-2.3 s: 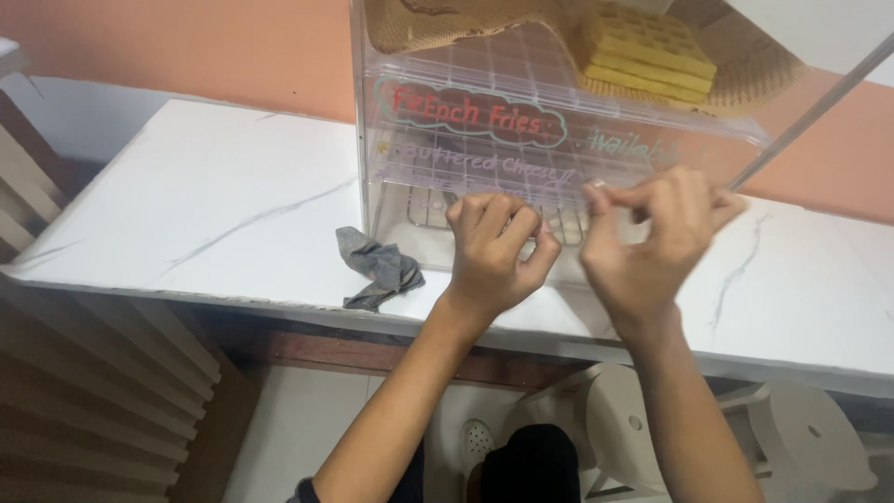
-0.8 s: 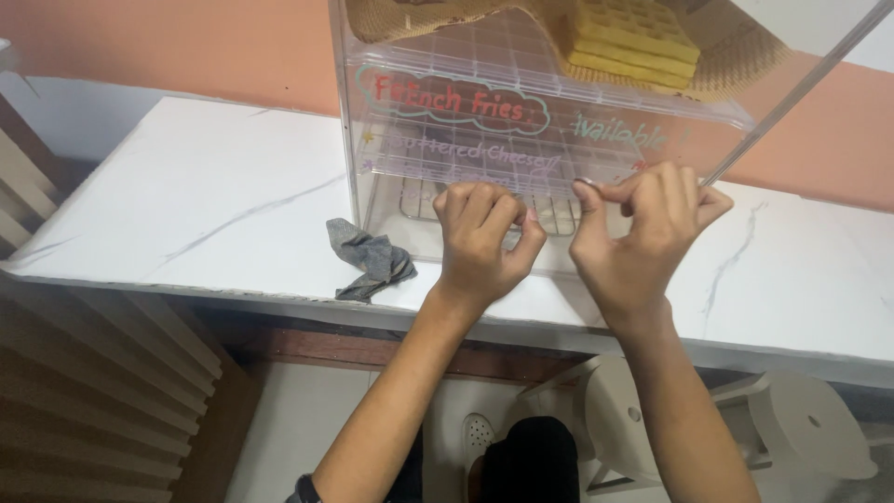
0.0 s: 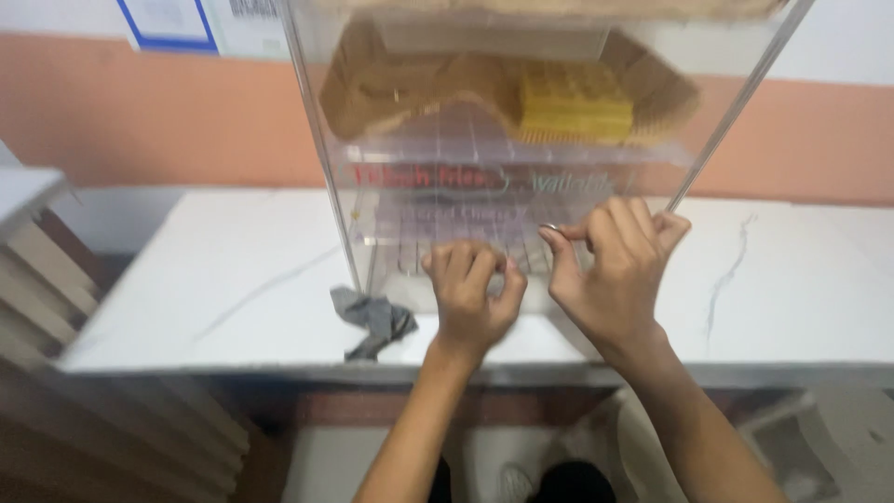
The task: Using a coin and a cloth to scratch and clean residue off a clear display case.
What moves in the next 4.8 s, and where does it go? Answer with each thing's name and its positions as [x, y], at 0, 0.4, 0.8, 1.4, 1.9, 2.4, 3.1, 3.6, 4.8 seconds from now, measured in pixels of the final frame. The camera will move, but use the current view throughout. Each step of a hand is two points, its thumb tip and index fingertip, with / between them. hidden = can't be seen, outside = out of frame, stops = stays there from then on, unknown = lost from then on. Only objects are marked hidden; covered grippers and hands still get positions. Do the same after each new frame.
small metal coin: [549, 226] [554, 231] [565, 218] [557, 237] [547, 229] [575, 243] [569, 232] [556, 234] [568, 217]
left hand: [511, 267]/[504, 270] [513, 268]/[508, 272] [513, 268]/[506, 274] [512, 267]/[506, 271] [533, 249]/[505, 264] [506, 259]/[453, 243] [493, 274]/[364, 241] [487, 272]/[366, 241] [481, 274]/[367, 242]
right hand: [546, 234]/[570, 246] [552, 238]/[575, 246] [563, 224]/[590, 235] [557, 246]/[577, 248] [545, 238]/[564, 238] [567, 248]/[589, 249] [575, 231]/[572, 234] [570, 234]/[577, 241] [577, 222]/[583, 234]

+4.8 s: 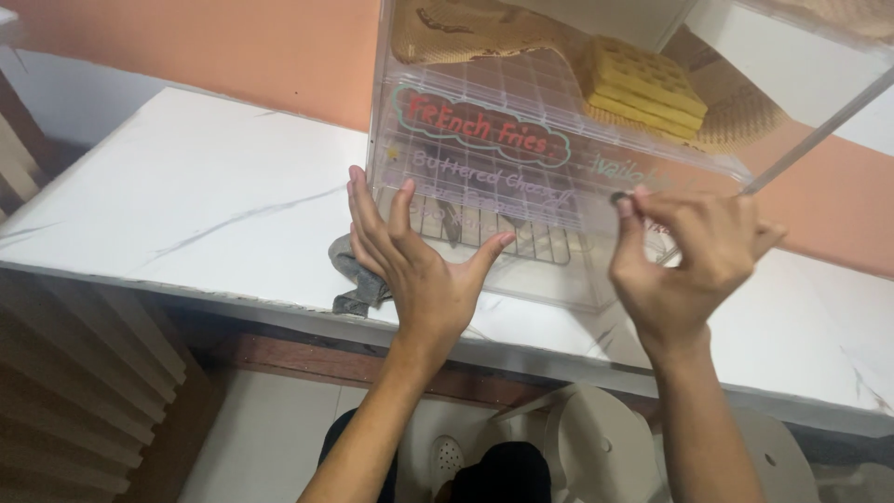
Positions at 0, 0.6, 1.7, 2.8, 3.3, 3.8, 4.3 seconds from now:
small metal coin: [620, 198] [613, 200] [570, 211] [590, 203] [587, 205] [573, 207] [574, 219]
right hand: [628, 206]/[633, 220] [604, 212]/[610, 223] [581, 213]/[591, 224] [594, 209]/[604, 217] [592, 211]/[601, 215] [578, 212]/[590, 218] [589, 222]/[595, 231]

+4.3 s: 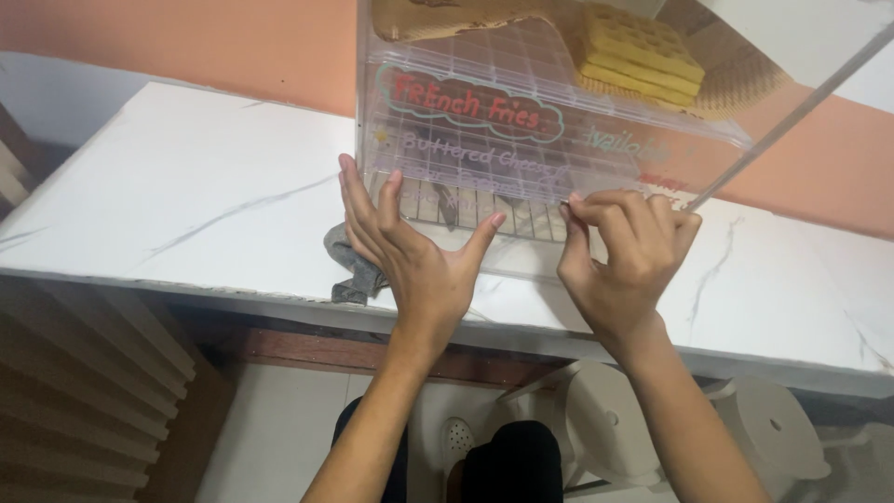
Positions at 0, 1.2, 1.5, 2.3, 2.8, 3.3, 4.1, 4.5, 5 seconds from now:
small metal coin: [566, 203] [572, 204] [564, 217] [590, 190] [572, 213] [572, 216] [582, 207] [590, 206] [560, 222]
right hand: [581, 205]/[588, 213] [579, 211]/[585, 221] [582, 221]/[580, 223] [602, 203]/[601, 212] [585, 215]/[585, 224] [587, 221]/[587, 223] [590, 216]/[588, 216] [598, 216]/[599, 220] [578, 222]/[578, 227]

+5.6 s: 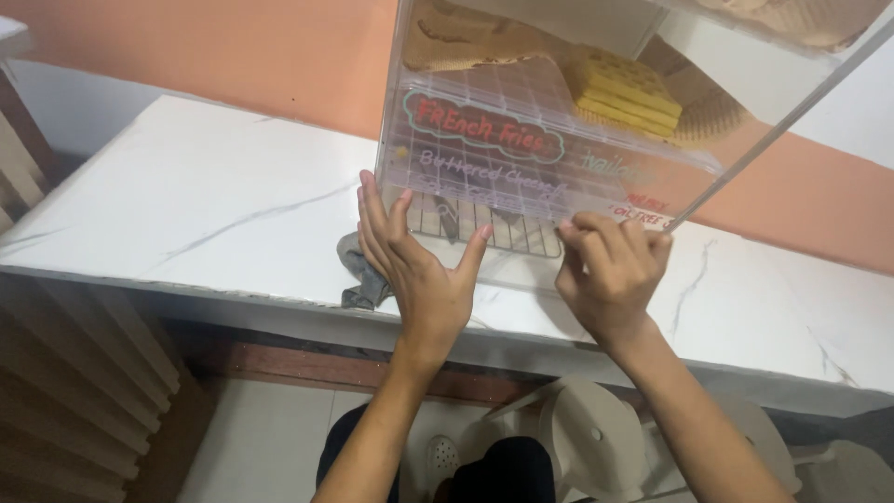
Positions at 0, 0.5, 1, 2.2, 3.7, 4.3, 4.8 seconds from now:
small metal coin: [559, 228] [589, 211] [573, 221] [576, 211] [622, 265] [605, 272] [605, 272]
gray cloth: [363, 275] [363, 275] [363, 275] [363, 275] [363, 275] [363, 275] [392, 283]
left hand: [489, 233]/[407, 191] [488, 233]/[410, 192] [486, 232]/[410, 191] [484, 234]/[410, 193] [471, 233]/[407, 190] [456, 231]/[410, 193] [380, 268]/[346, 253]
right hand: [574, 228]/[575, 237] [593, 222]/[595, 230] [582, 223]/[588, 233] [579, 214]/[587, 229] [621, 269]/[624, 274] [609, 273]/[614, 281] [611, 273]/[613, 282]

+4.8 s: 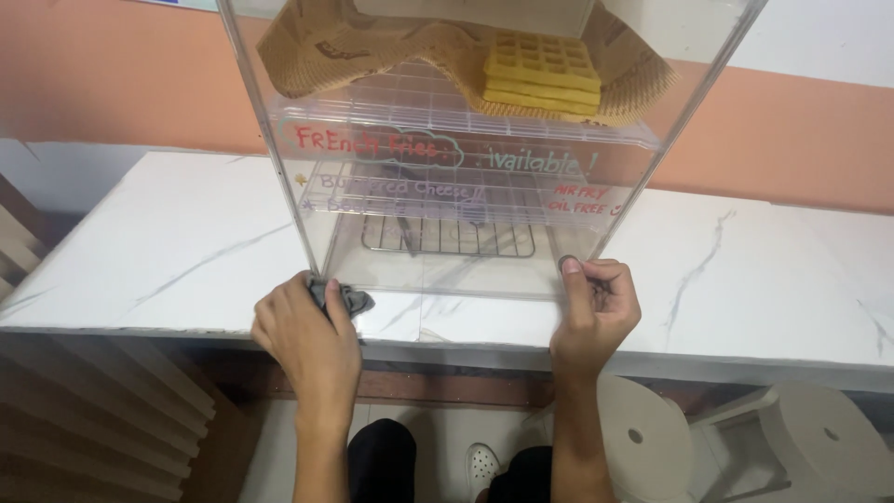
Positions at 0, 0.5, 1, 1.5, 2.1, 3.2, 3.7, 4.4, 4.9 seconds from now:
small metal coin: [568, 263] [572, 262] [565, 262] [563, 261] [562, 263] [556, 267] [552, 266] [551, 263] [539, 253]
gray cloth: [337, 298] [528, 195] [530, 219] [512, 235] [520, 276] [259, 291] stops
left hand: [328, 284]/[298, 273] [511, 219]/[519, 193] [503, 234]/[519, 196] [488, 232]/[506, 202] [503, 286]/[527, 254] [384, 256]/[319, 223] [506, 196]/[414, 169] [526, 231]/[453, 170] [374, 233]/[260, 210]
right hand: [574, 263]/[578, 272] [573, 262]/[582, 272] [569, 262]/[577, 272] [566, 260]/[573, 271] [565, 262]/[574, 271] [556, 267]/[564, 278] [553, 265]/[561, 273] [553, 261]/[561, 273] [542, 253]/[550, 259]

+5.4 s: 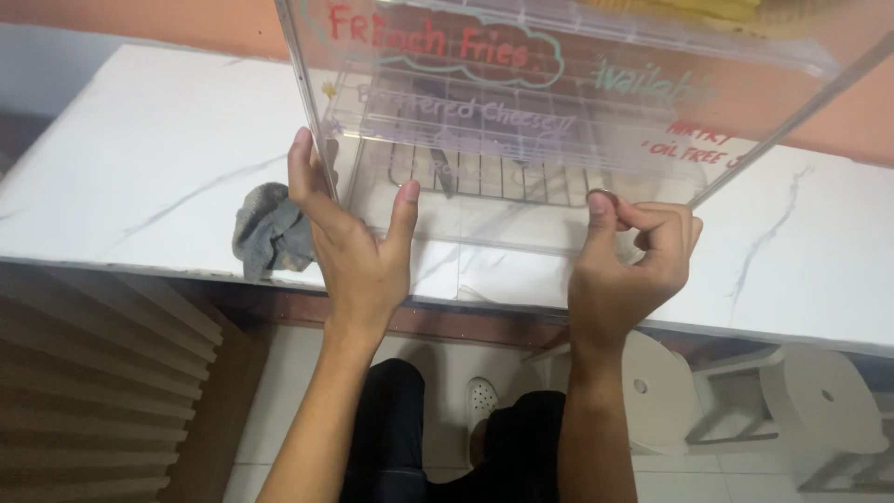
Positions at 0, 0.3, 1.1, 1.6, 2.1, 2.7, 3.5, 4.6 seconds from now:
small metal coin: [601, 197] [588, 203] [586, 195] [582, 196] [580, 197] [618, 193] [619, 193] [544, 188]
left hand: [417, 187]/[304, 142] [411, 189]/[303, 148] [402, 191]/[295, 145] [401, 190]/[298, 145] [400, 189]/[303, 146] stops
right hand: [587, 195]/[605, 216] [581, 196]/[592, 221] [584, 196]/[594, 223] [583, 193]/[594, 222] [590, 194]/[603, 221] [598, 199]/[612, 224] [605, 194]/[616, 221] [546, 190]/[563, 209]

